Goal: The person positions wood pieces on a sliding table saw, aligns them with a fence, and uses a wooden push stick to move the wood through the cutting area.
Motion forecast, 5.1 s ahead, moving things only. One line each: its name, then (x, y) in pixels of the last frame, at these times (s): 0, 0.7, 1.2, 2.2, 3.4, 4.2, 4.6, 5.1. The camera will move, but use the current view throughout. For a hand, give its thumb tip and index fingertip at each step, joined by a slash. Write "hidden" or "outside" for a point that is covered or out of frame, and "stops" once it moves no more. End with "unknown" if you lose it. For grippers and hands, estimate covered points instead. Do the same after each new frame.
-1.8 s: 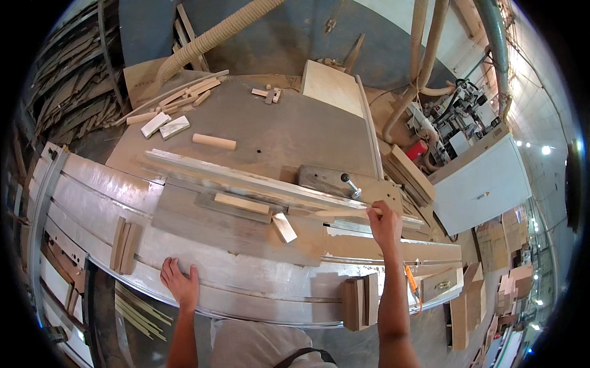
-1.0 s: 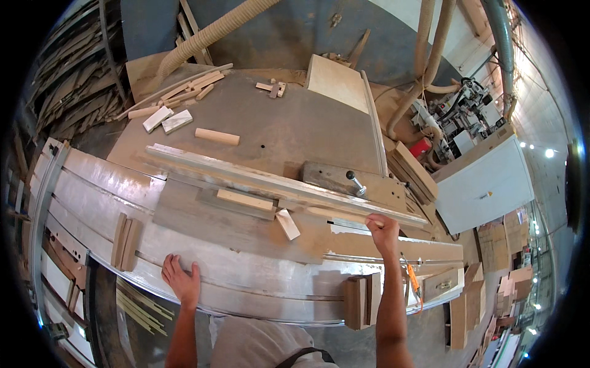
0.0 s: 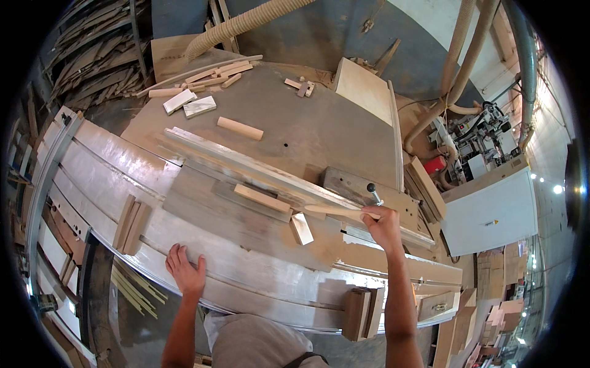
pale wooden push stick with metal tip: (337, 212) (307, 201) (271, 190) (279, 277) (340, 271) (363, 237) (360, 233) (339, 224)
brown wood strip: (288, 199) (255, 185) (225, 176) (193, 173) (324, 221) (328, 218) (322, 218) (296, 206)
left hand: (201, 259)/(184, 247) (201, 259)/(184, 248) (202, 259)/(185, 248) (185, 167)/(177, 168) (331, 228)/(336, 221) (180, 254)/(173, 247) (182, 254)/(173, 247) (185, 256)/(175, 248)
right hand: (365, 216)/(364, 209) (335, 206)/(334, 198) (295, 199)/(296, 192) (305, 298)/(304, 290) (351, 297)/(351, 292) (385, 250)/(384, 247) (385, 242)/(385, 239) (370, 234)/(368, 231)

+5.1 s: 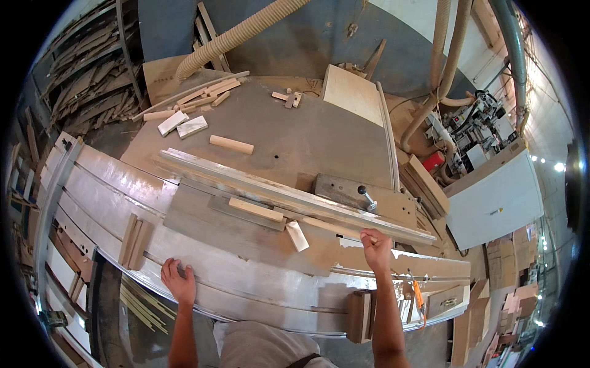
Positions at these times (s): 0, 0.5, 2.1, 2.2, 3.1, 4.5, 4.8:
pale wooden push stick with metal tip: (333, 228) (315, 219) (274, 283) (274, 283) (318, 234) (339, 254) (317, 257)
brown wood strip: (289, 214) (266, 206) (199, 187) (200, 187) (274, 278) (305, 295) (296, 284)
left hand: (187, 269)/(178, 262) (188, 270)/(178, 262) (187, 188)/(175, 184) (188, 184)/(176, 182) (250, 250)/(246, 243) (279, 283)/(295, 252) (275, 275)/(294, 252)
right hand: (364, 236)/(362, 233) (344, 223)/(342, 220) (303, 303)/(304, 298) (303, 304)/(303, 299) (301, 289)/(303, 278) (325, 321)/(333, 305) (317, 317)/(323, 302)

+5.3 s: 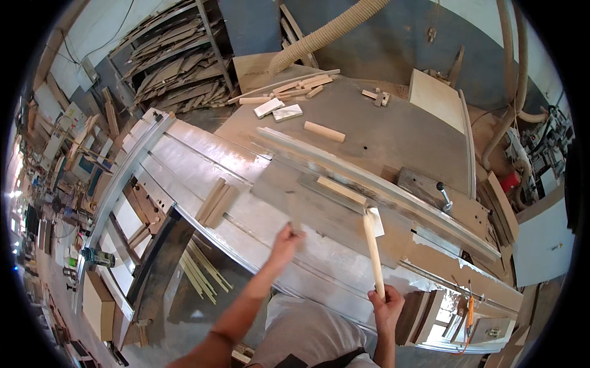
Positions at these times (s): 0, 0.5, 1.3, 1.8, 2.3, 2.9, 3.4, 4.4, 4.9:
pale wooden push stick with metal tip: (374, 255) (385, 264) (386, 266) (388, 265) (389, 265) (437, 266) (485, 313) (392, 224) (422, 270)
brown wood strip: (295, 218) (211, 194) (209, 196) stops
left hand: (302, 235)/(303, 228) (221, 209)/(214, 202) (210, 210)/(200, 198) (183, 222)/(193, 217) (186, 217)/(198, 208) (191, 223)/(201, 212) (181, 225)/(191, 219) (225, 241)/(216, 247) (224, 242)/(215, 248)
right hand: (371, 293)/(375, 290) (379, 298)/(382, 298) (380, 299)/(383, 299) (381, 297)/(384, 298) (381, 297)/(384, 298) (420, 298)/(417, 297) (453, 319)/(459, 313) (401, 243)/(405, 237) (431, 292)/(435, 281)

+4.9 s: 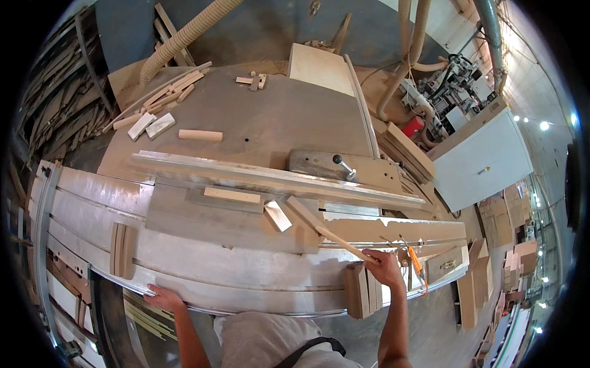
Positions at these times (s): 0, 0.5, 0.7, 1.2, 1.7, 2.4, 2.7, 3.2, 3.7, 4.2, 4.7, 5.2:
pale wooden push stick with metal tip: (347, 246) (342, 225) (344, 213) (339, 202) (334, 199) (290, 192) (267, 188) (201, 182) (247, 256) (280, 265) (303, 263) (340, 263)
brown wood strip: (305, 214) (309, 201) (306, 200) (305, 199) (297, 197) (249, 190) (223, 186) (169, 180) (169, 181) (172, 183) (206, 215) (296, 202)
left hand: (148, 285)/(144, 294) (150, 284)/(145, 293) (149, 285)/(144, 294) (148, 286)/(145, 295) (151, 287)/(145, 295) (153, 287)/(146, 297) (154, 286)/(147, 297) (156, 287)/(149, 298) (179, 274)/(159, 279) (163, 180)/(156, 187) (211, 213)/(204, 206) (304, 210)/(308, 203)
right hand: (365, 263)/(365, 251) (362, 240)/(361, 229) (370, 228)/(367, 218) (368, 206)/(360, 200) (364, 202)/(357, 197) (322, 193)/(312, 186) (299, 187)/(289, 180) (226, 188)/(218, 182) (281, 272)/(276, 262) (310, 276)/(309, 266) (340, 265)/(335, 265) (369, 278)/(365, 278)

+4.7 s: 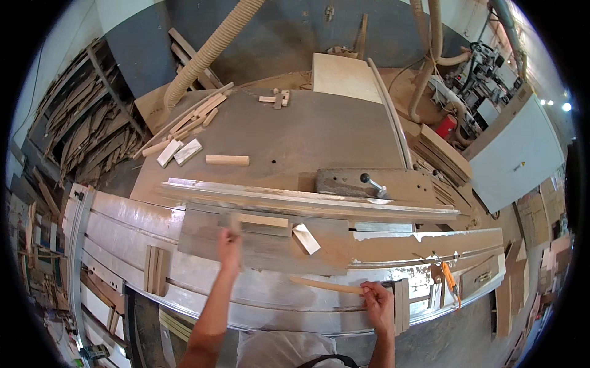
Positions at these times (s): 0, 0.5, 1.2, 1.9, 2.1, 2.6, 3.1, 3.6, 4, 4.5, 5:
pale wooden push stick with metal tip: (330, 286) (368, 285) (363, 257) (354, 243) (363, 243) (359, 248) (363, 231) (362, 224) (360, 224) (358, 216) (338, 218)
brown wood strip: (235, 238) (325, 224) (332, 225) (328, 224) (326, 225) (329, 224) (324, 223) (322, 222) (322, 221) (317, 220) (294, 218)
left hand: (241, 236)/(235, 229) (334, 231)/(339, 223) (215, 282)/(201, 274) (219, 280)/(203, 271) stops
right hand: (366, 289)/(362, 288) (397, 301)/(392, 300) (379, 278)/(383, 271) (372, 264)/(376, 256) (383, 265)/(386, 257) (380, 265)/(383, 258) (387, 235)/(387, 230) (387, 227)/(386, 223) (387, 224)/(386, 220) (384, 210)/(383, 206) (369, 215)/(367, 211)

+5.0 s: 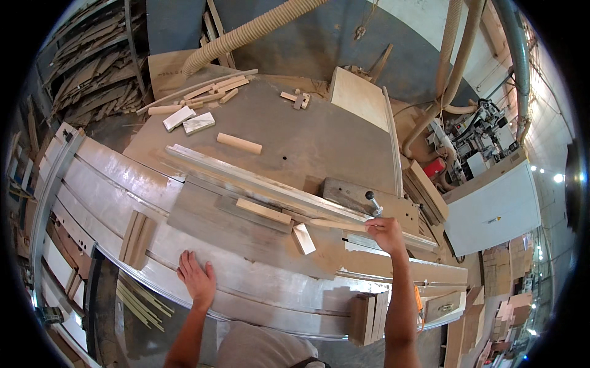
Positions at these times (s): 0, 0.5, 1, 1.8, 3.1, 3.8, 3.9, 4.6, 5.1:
pale wooden push stick with metal tip: (340, 225) (329, 220) (308, 211) (230, 194) (281, 284) (286, 290) (286, 289) (371, 280) (370, 295)
brown wood strip: (297, 216) (285, 211) (262, 203) (193, 176) (149, 231) (149, 235) (149, 235) (144, 244) (144, 244)
left hand: (208, 265)/(192, 253) (209, 265)/(194, 254) (210, 266)/(193, 254) (211, 266)/(194, 254) (138, 248)/(139, 245) (126, 247)/(140, 240) (123, 247)/(137, 239) (198, 263)/(188, 255) (212, 267)/(200, 258)
right hand: (369, 228)/(368, 224) (359, 221)/(357, 218) (338, 212)/(335, 208) (252, 209)/(250, 200) (305, 309)/(303, 302) (307, 313)/(305, 306) (306, 313)/(304, 306) (347, 311)/(345, 301) (364, 321)/(370, 321)

